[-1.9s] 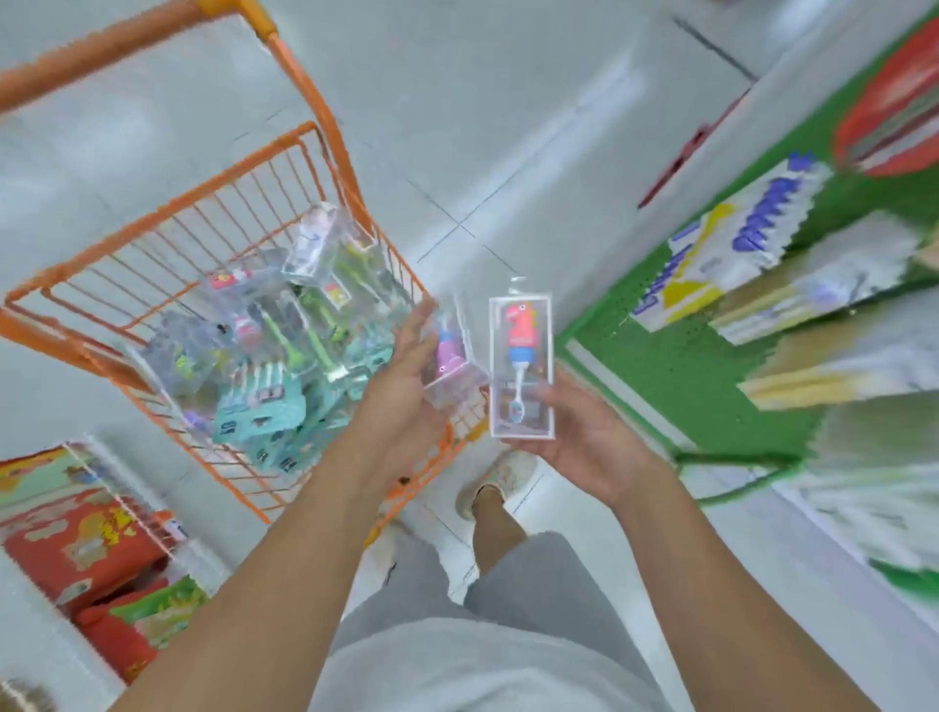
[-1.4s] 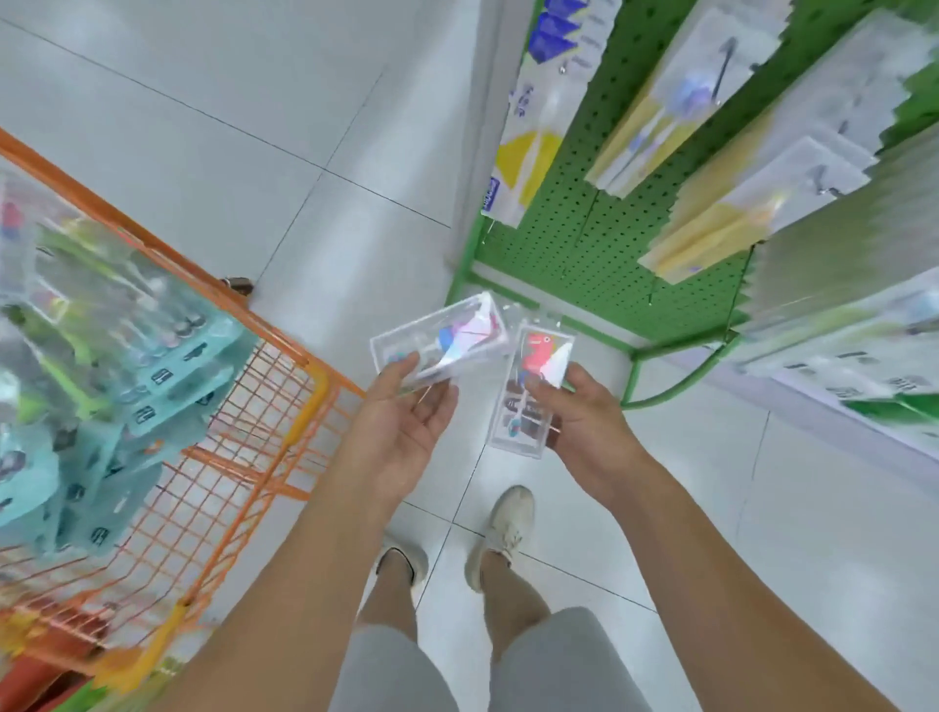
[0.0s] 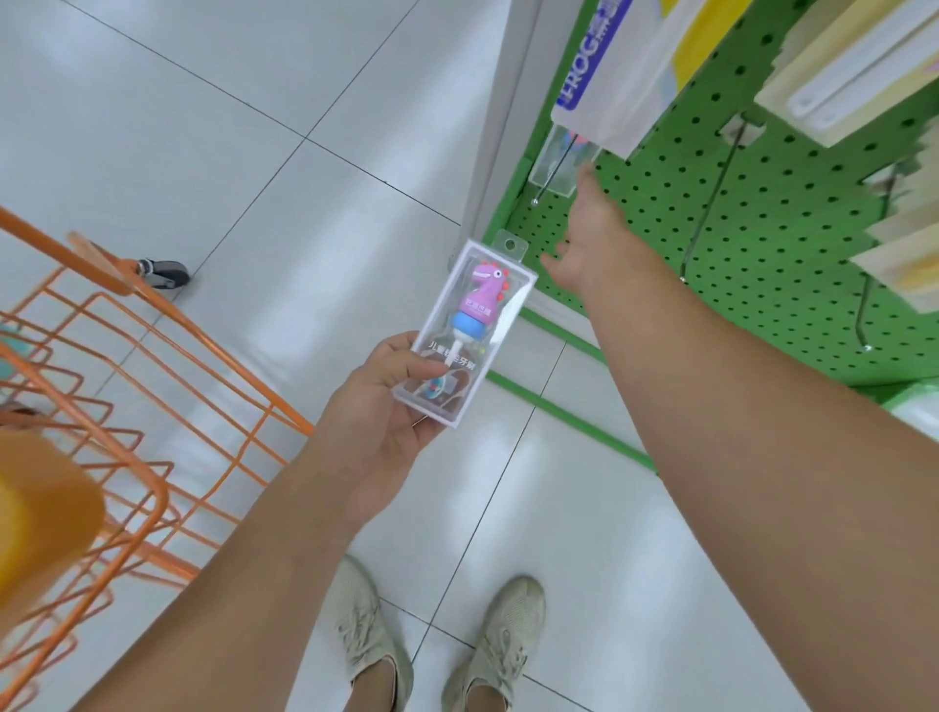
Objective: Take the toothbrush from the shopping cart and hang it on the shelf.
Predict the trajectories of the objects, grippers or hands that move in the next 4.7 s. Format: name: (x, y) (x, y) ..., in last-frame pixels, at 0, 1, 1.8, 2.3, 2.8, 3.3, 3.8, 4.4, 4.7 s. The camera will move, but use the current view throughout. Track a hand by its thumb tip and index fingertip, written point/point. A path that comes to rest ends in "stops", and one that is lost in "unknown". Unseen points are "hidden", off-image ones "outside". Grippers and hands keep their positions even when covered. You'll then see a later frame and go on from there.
white box with coral dinosaur toothbrush: (563, 159) (583, 136) stops
white box with purple dinosaur toothbrush: (465, 333) (508, 275) (511, 275) (565, 158) stops
left hand: (441, 377)/(446, 339) (440, 381)/(444, 351) (440, 379)/(442, 347) (429, 405)/(436, 375) unknown
right hand: (578, 163)/(567, 206) (515, 288)/(512, 274) (517, 284)/(510, 278) (550, 251)/(541, 286) unknown

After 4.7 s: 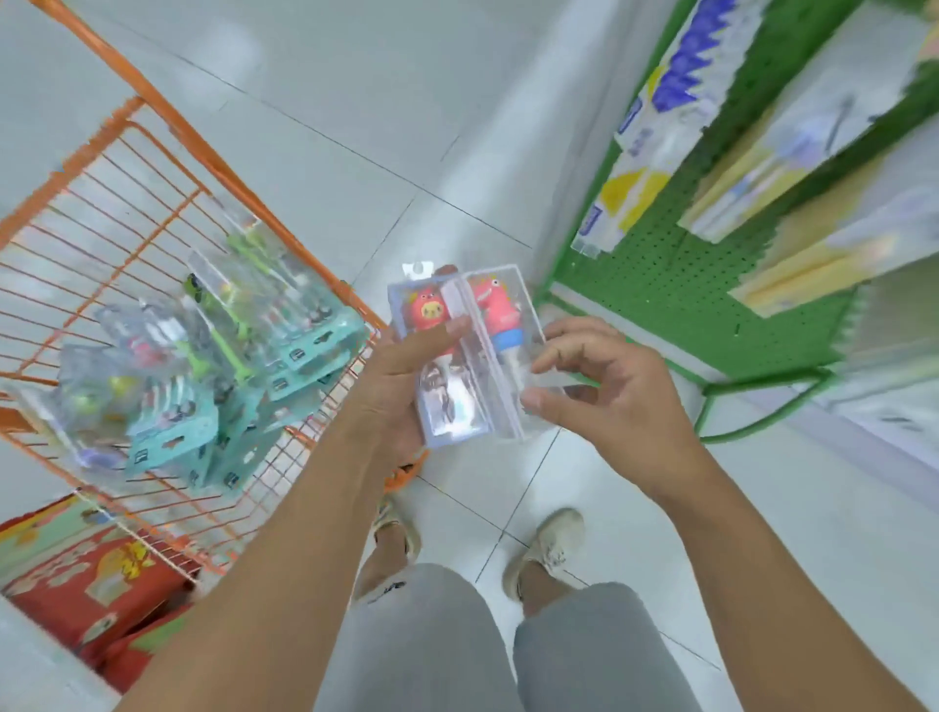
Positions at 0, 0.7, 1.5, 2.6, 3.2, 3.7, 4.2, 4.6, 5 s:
white box with coral dinosaur toothbrush: (508, 349) (575, 334) (580, 273) (596, 244) stops
blue box with red character toothbrush: (437, 360) (513, 376) (531, 366) (631, 342) (676, 244) (673, 251) stops
blue box with red character toothbrush: (144, 346) (144, 346) (144, 346) (144, 346) (144, 346) (144, 346) (144, 346) (143, 338) (126, 324)
white box with yellow dinosaur toothbrush: (249, 281) (249, 281) (249, 281) (249, 281) (249, 281) (249, 281) (249, 281) (242, 277) (236, 267)
left hand: (484, 326)/(476, 309) (530, 346)/(527, 343) (559, 355)/(548, 331) (641, 338)/(633, 308) (616, 339)/(614, 320) (560, 354)/(565, 347) (141, 361)/(115, 347) (146, 353)/(94, 330) (117, 330)/(74, 314)
right hand: (512, 407)/(538, 375) (577, 336)/(581, 326) (582, 279)/(582, 281) (651, 331)/(648, 321) (682, 247)/(687, 254) (599, 439)/(589, 443) (219, 315)/(241, 292) (207, 307)/(243, 278) (220, 279)/(235, 287)

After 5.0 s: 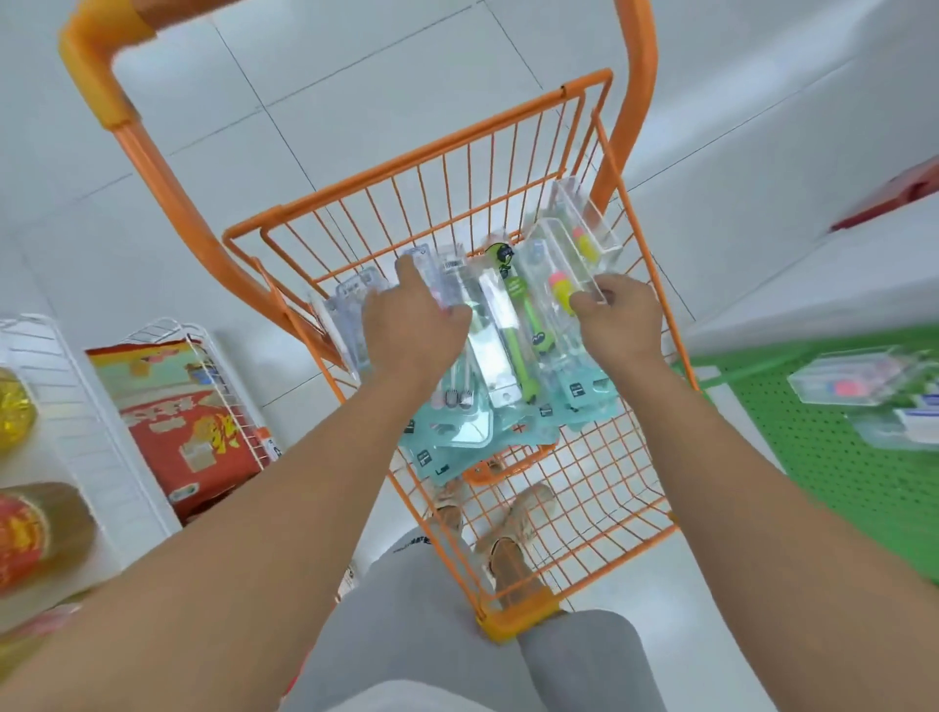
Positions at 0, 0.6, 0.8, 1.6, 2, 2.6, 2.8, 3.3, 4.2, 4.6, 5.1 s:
blue box with red character toothbrush: (433, 279) (697, 370) (774, 465) (821, 585) (746, 482) (707, 447) (711, 447) (727, 460) (798, 490) (804, 485) (809, 474)
white box with yellow dinosaur toothbrush: (559, 272) (867, 410) outside (915, 640) (802, 529) (789, 441) (783, 436) (804, 397) (816, 397) stops
left hand: (453, 299)/(408, 255) (727, 438)/(687, 374) (900, 516)/(845, 474) outside/(917, 582) (842, 513)/(820, 481) (780, 446)/(761, 438) (782, 446)/(770, 439) (785, 447)/(790, 454) (856, 494)/(853, 482) (853, 491)/(855, 478) (857, 479)/(856, 465)
right hand: (578, 298)/(595, 317) (908, 525)/(867, 467) outside outside (859, 528)/(832, 506) (824, 433)/(827, 428) (816, 427)/(819, 422) (825, 401)/(819, 406) (853, 511)/(853, 496) (854, 510)/(865, 496) (862, 496)/(865, 485)

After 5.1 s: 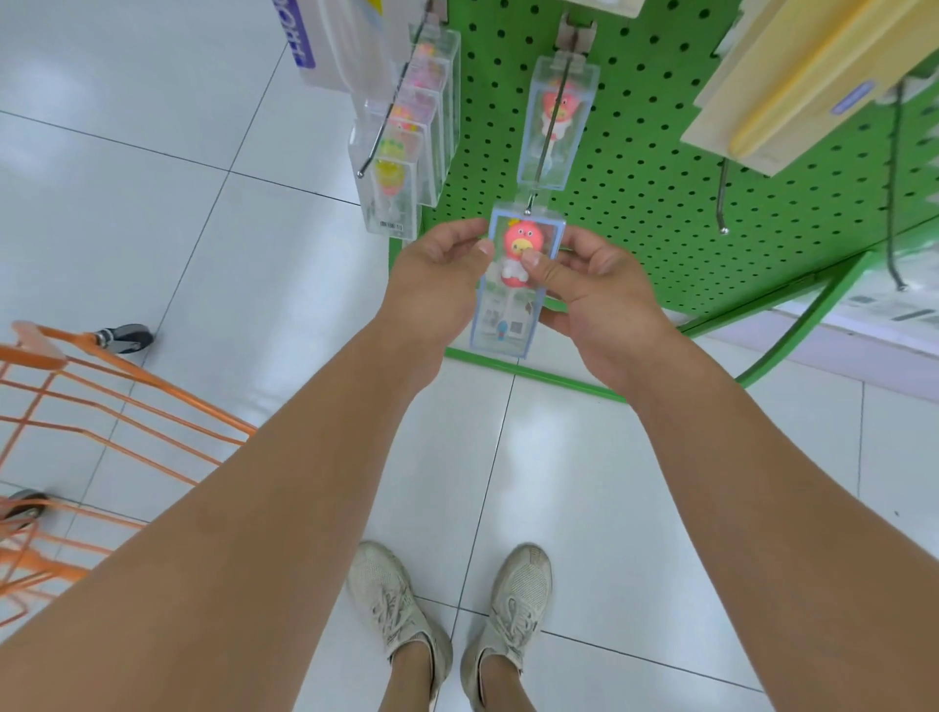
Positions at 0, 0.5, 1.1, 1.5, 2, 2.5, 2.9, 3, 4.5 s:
blue box with red character toothbrush: (515, 283) (547, 142) stops
white box with yellow dinosaur toothbrush: hidden hidden hidden hidden outside outside hidden hidden (383, 322)
left hand: (488, 244)/(487, 224) (452, 350)/(461, 345) unknown
right hand: (518, 261)/(520, 242) (539, 239)/(561, 257) unknown

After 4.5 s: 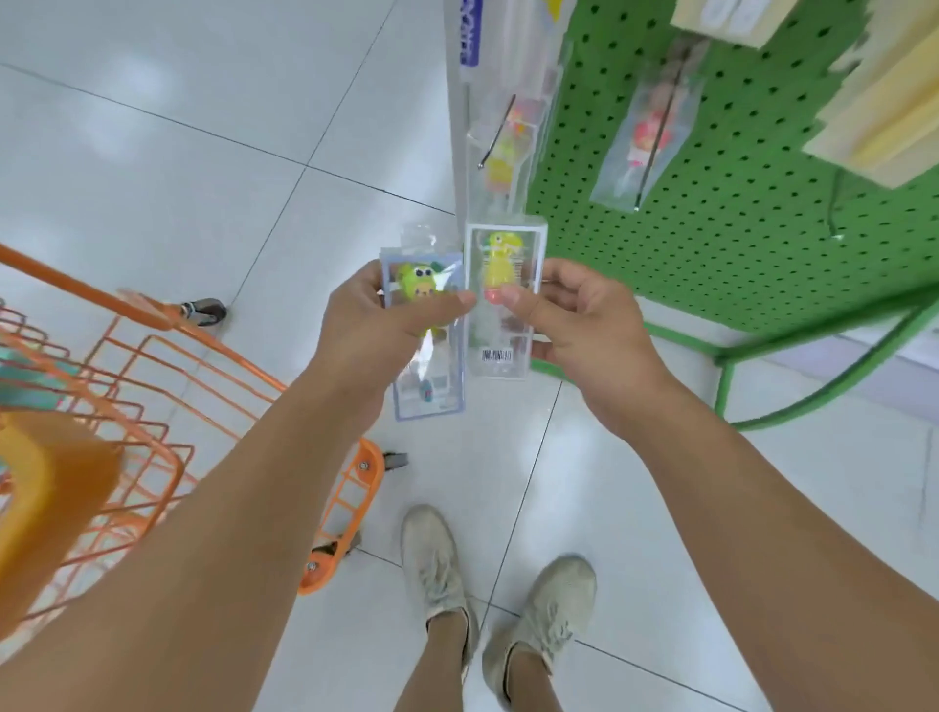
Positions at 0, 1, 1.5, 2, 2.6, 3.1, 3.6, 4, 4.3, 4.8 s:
white box with yellow dinosaur toothbrush: (502, 298) (465, 263) (475, 237) (483, 195) stops
blue box with green frog toothbrush: (425, 332) (413, 319) (420, 302) (495, 310) (592, 288) (628, 178) stops
left hand: (470, 304)/(446, 277) (446, 281)/(418, 268) (448, 265)/(416, 251) (509, 289)/(482, 251) (581, 257)/(592, 227) (564, 251)/(566, 237) (117, 278)/(125, 240) outside outside outside
right hand: (498, 294)/(506, 277) (455, 258)/(464, 246) (469, 234)/(477, 225) (540, 261)/(529, 270) (620, 269)/(615, 245) (640, 172)/(653, 186) (400, 379)/(387, 387) unknown

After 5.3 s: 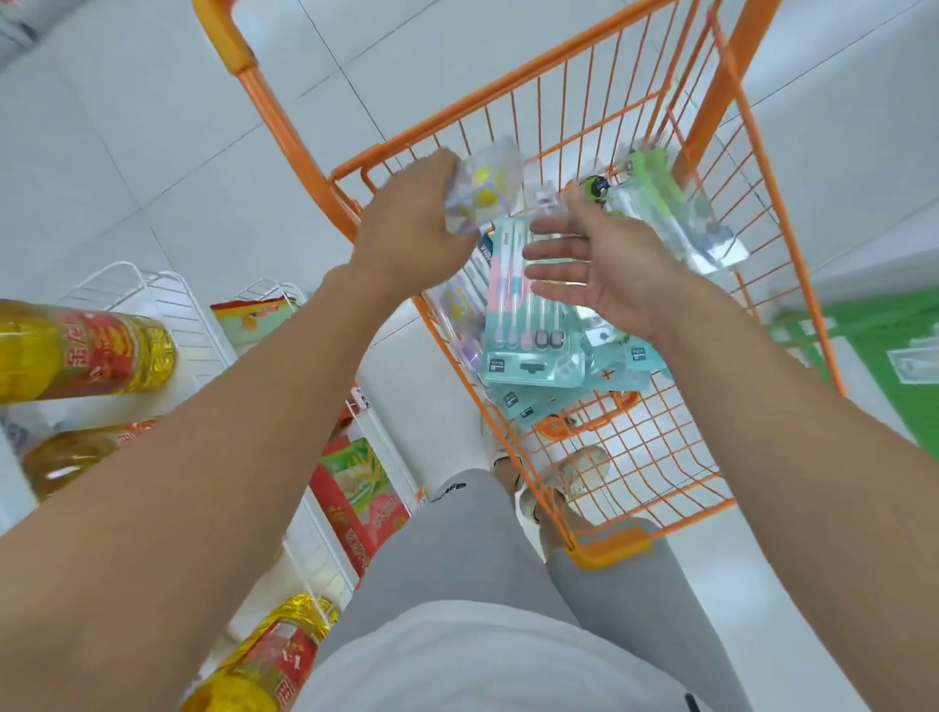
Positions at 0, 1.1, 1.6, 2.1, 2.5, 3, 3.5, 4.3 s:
blue box with yellow duck toothbrush: (483, 186) (385, 266) (396, 253) (599, 265) (901, 444) outside (897, 450) (905, 453)
blue box with yellow duck toothbrush: (461, 305) (436, 279) (448, 266) (705, 334) outside outside outside outside
left hand: (472, 221)/(456, 193) (413, 281)/(398, 277) (427, 276)/(414, 262) (645, 335)/(632, 265) outside outside outside outside
right hand: (553, 197)/(529, 233) (444, 310)/(464, 287) (444, 271)/(475, 243) (734, 330)/(697, 327) outside outside outside outside

